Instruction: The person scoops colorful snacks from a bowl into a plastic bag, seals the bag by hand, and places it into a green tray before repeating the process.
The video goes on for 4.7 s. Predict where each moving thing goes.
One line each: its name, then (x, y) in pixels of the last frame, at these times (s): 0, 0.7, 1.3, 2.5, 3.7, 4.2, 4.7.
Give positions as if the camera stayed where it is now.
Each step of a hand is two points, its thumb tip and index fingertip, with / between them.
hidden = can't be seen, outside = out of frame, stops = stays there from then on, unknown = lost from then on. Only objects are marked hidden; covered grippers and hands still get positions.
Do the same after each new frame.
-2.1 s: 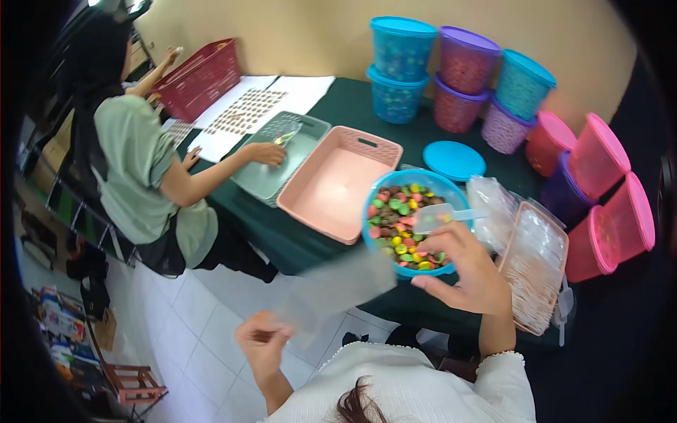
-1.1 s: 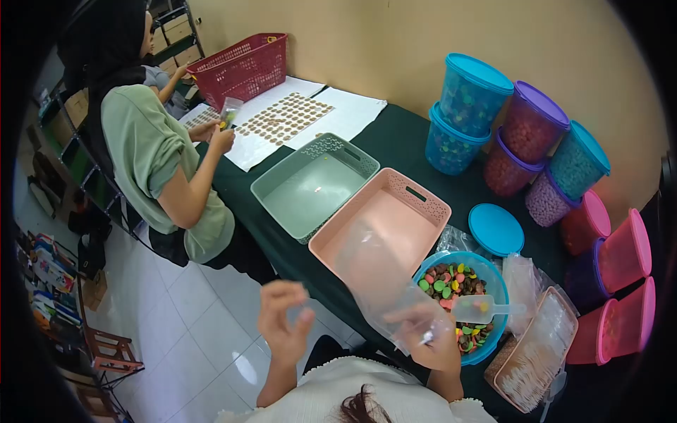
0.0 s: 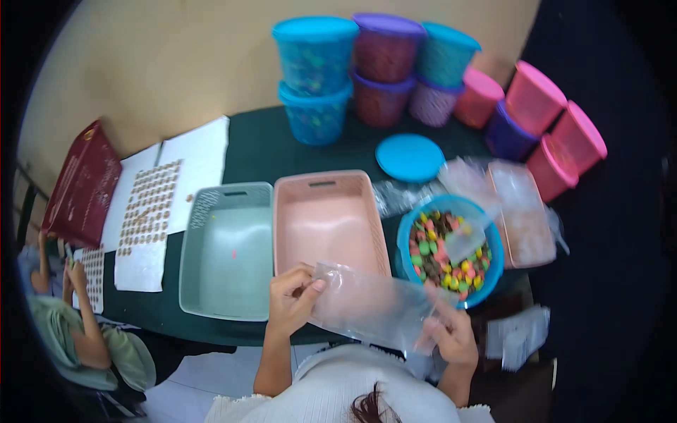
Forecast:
clear plastic zip bag: (376, 309) (411, 309) (423, 311) (418, 284) (438, 282) (448, 261) (424, 281)
translucent plastic scoop: (468, 239) (468, 239) (467, 238) (409, 213) (445, 242) (460, 238) (475, 233)
left hand: (325, 282)/(313, 292) (377, 312)/(338, 259) (438, 339)/(417, 281) (444, 310)/(392, 258) (455, 297)/(428, 260) (471, 268)/(432, 237) (450, 288)/(394, 261)
right hand: (426, 325)/(423, 293) (455, 313)/(451, 285) (488, 225)/(488, 214) (439, 195)/(440, 188) (461, 216)/(463, 221) (477, 230)/(480, 220) (496, 213)/(498, 213)

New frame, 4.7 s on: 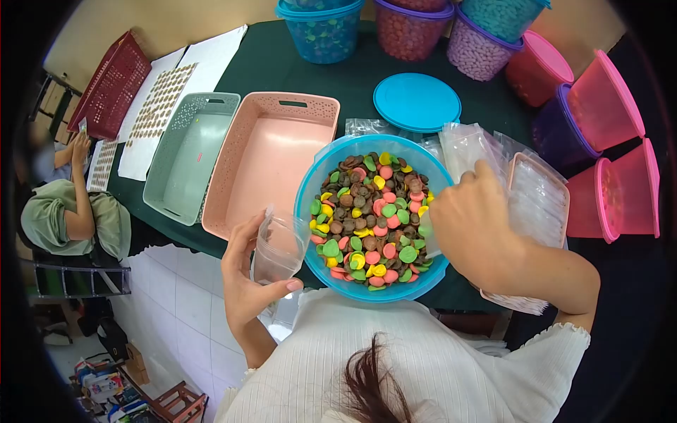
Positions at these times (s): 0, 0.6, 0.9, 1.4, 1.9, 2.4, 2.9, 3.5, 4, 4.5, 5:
clear plastic zip bag: (278, 257) (288, 263) (278, 261) (287, 265) (333, 248) (267, 248) (272, 258) (304, 262) (323, 251) (322, 260) (325, 277)
translucent plastic scoop: (429, 231) (405, 248) (378, 241) (358, 232) (367, 220) (417, 172) (391, 197) (396, 213) (404, 229) (403, 219) (401, 202)
left hand: (302, 285)/(264, 214) (314, 299)/(275, 225) (308, 292)/(263, 221) (312, 298)/(271, 228) (361, 280)/(325, 204) (261, 297)/(265, 205) (235, 261)/(287, 202) (325, 305)/(290, 217) (359, 294)/(327, 208) (354, 295)/(305, 222) (286, 262)/(287, 221)
right hand: (459, 220)/(463, 222) (432, 231)/(442, 241) (402, 226)/(410, 232) (380, 213)/(385, 213) (389, 194)/(401, 194) (438, 153)/(446, 154) (409, 187)/(411, 182) (413, 184)/(418, 188) (438, 195)/(453, 201) (422, 211)/(427, 200) (345, 259)/(328, 228)

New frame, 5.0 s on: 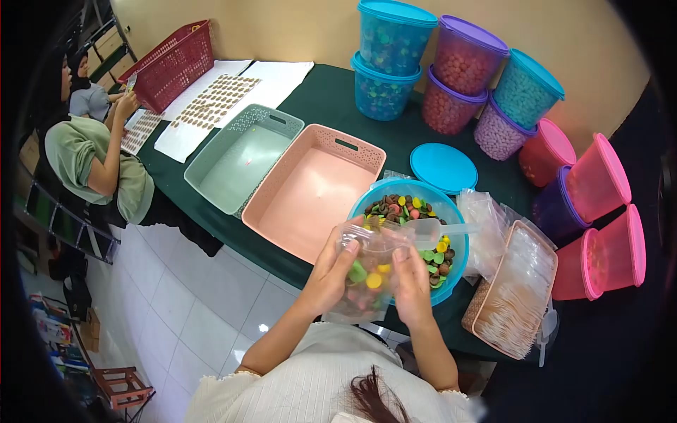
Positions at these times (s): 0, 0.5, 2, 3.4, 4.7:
clear plastic zip bag: (367, 271) (303, 272) (174, 215) (243, 173) (243, 173)
left hand: (353, 243)/(355, 218) (256, 249)/(264, 249) (146, 196)/(149, 191) (209, 175)/(216, 145) (338, 384)/(358, 377)
right hand: (397, 249)/(384, 230) (295, 243)/(290, 248) (149, 190)/(148, 186) (205, 220)/(218, 217) (316, 402)/(331, 400)

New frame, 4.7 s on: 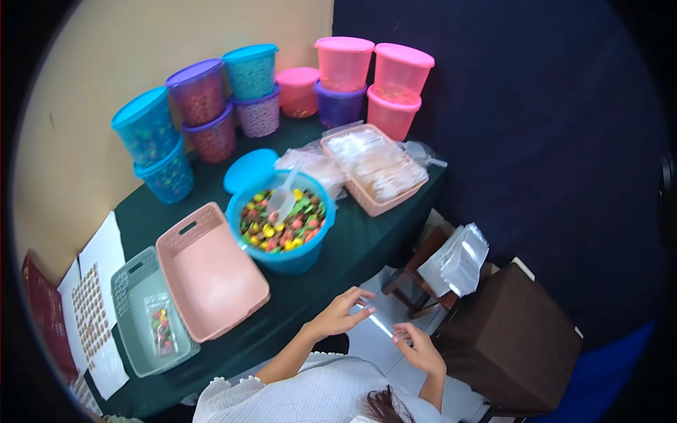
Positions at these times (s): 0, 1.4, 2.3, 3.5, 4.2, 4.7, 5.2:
clear plastic zip bag: hidden hidden (360, 179) (244, 329) (280, 265) (230, 241) (210, 249)
left hand: (373, 311)/(373, 296) (390, 189)/(383, 184) (341, 198)/(315, 191) (273, 373)/(272, 366) (311, 272)/(308, 279) (253, 258)/(233, 249) (187, 258)/(174, 242)
right hand: (393, 341)/(395, 329) (384, 154)/(381, 151) (368, 158)/(367, 157) (285, 249)/(278, 233) (315, 272)/(300, 267) (275, 235)/(255, 229) (242, 256)/(230, 240)

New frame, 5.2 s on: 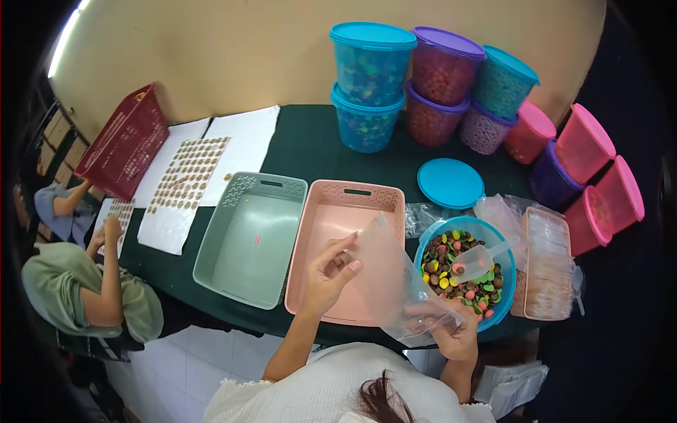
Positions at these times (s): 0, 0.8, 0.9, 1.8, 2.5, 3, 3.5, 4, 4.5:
clear plastic zip bag: (397, 286) (386, 288) (384, 292) (386, 296) (400, 309) (399, 324) (364, 311) (418, 331) (423, 326)
translucent plastic scoop: (478, 260) (478, 260) (478, 260) (478, 260) (478, 260) (478, 260) (472, 260) (461, 233) (452, 247)
left hand: (359, 266)/(354, 235) (338, 275)/(331, 266) (337, 278)/(329, 275) (338, 273)/(336, 286) (396, 326)/(374, 259) (409, 354)/(413, 298) (379, 352)/(353, 281) (435, 356)/(405, 297) (432, 359)/(422, 296)
right hand: (426, 323)/(427, 300) (421, 313)/(417, 290) (421, 314)/(414, 292) (433, 305)/(428, 289) (443, 306)/(430, 291) (450, 315)/(448, 293) (483, 274)/(482, 244) (482, 238)/(478, 227) (471, 245)/(460, 237)

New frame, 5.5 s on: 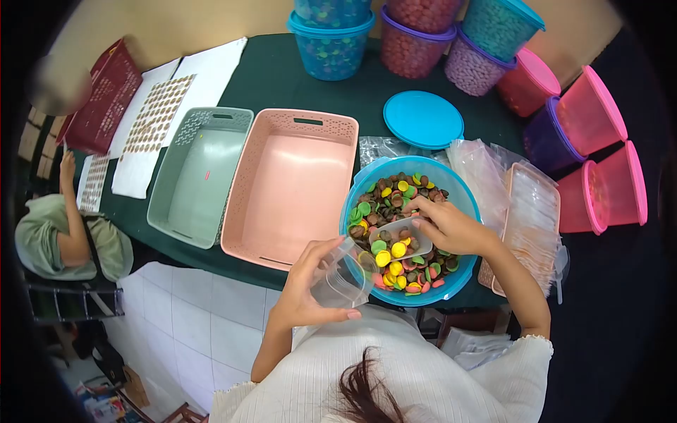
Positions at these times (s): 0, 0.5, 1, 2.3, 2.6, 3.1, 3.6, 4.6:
clear plastic zip bag: (341, 279) (378, 285) (367, 281) (347, 282) (330, 282) (352, 301) (331, 299) (389, 243)
translucent plastic scoop: (403, 239) (430, 227) (484, 232) (451, 237) (450, 233) (429, 215) (413, 233) (425, 236)
left hand: (359, 317)/(345, 241) (410, 307)/(376, 242) (391, 312)/(354, 245) (353, 322)/(355, 241) (342, 320)/(334, 242) (372, 339)/(349, 262) (356, 332)/(326, 258) (396, 280)/(404, 200)
right hand: (416, 223)/(409, 212) (447, 202)/(442, 198) (489, 237)/(493, 211) (450, 256)/(454, 217) (451, 254)/(453, 218) (438, 227)/(422, 195) (425, 253)/(406, 212) (435, 268)/(433, 220)

